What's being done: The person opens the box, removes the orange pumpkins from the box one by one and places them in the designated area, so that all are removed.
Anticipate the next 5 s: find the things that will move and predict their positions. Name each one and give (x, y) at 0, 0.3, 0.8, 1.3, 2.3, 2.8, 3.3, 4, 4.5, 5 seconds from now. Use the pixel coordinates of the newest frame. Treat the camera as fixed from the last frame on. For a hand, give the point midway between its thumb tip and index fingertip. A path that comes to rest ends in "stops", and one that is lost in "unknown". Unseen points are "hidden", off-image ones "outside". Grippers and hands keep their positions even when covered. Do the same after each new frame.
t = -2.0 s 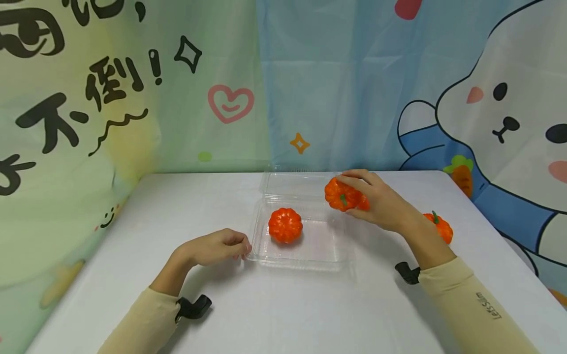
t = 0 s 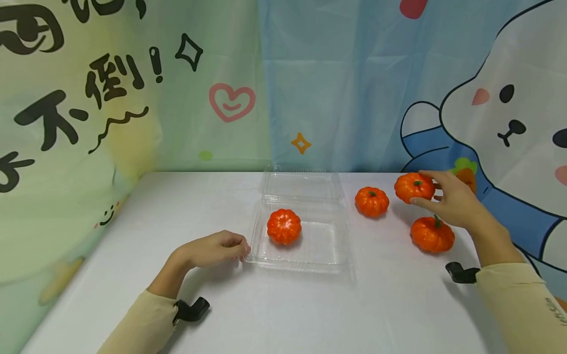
orange toy pumpkin: (415, 188) (411, 193) (410, 199) stops
right hand: (416, 186) (414, 191) (417, 195) (420, 197) (402, 186) (381, 187) (362, 190) (335, 192) (317, 204) (307, 209)

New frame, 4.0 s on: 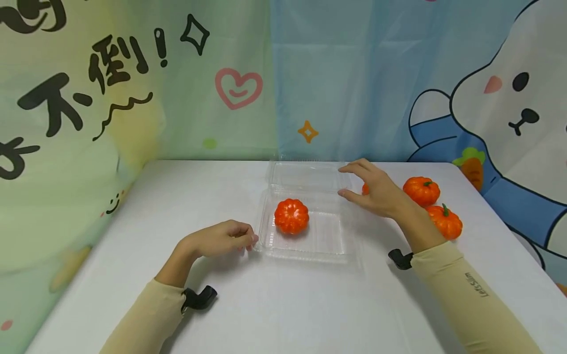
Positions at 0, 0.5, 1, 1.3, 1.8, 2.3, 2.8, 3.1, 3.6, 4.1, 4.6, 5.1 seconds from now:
orange toy pumpkin: (291, 216) (291, 216) (291, 216) (291, 216) (291, 216) (288, 217) (285, 223) (288, 222) (304, 218) (325, 201) (346, 194) (368, 194)
right hand: (345, 183) (326, 194) (316, 199) (307, 208) (300, 212) (294, 219) (291, 223) (294, 221) (305, 219) (326, 203) (346, 195) (369, 196)

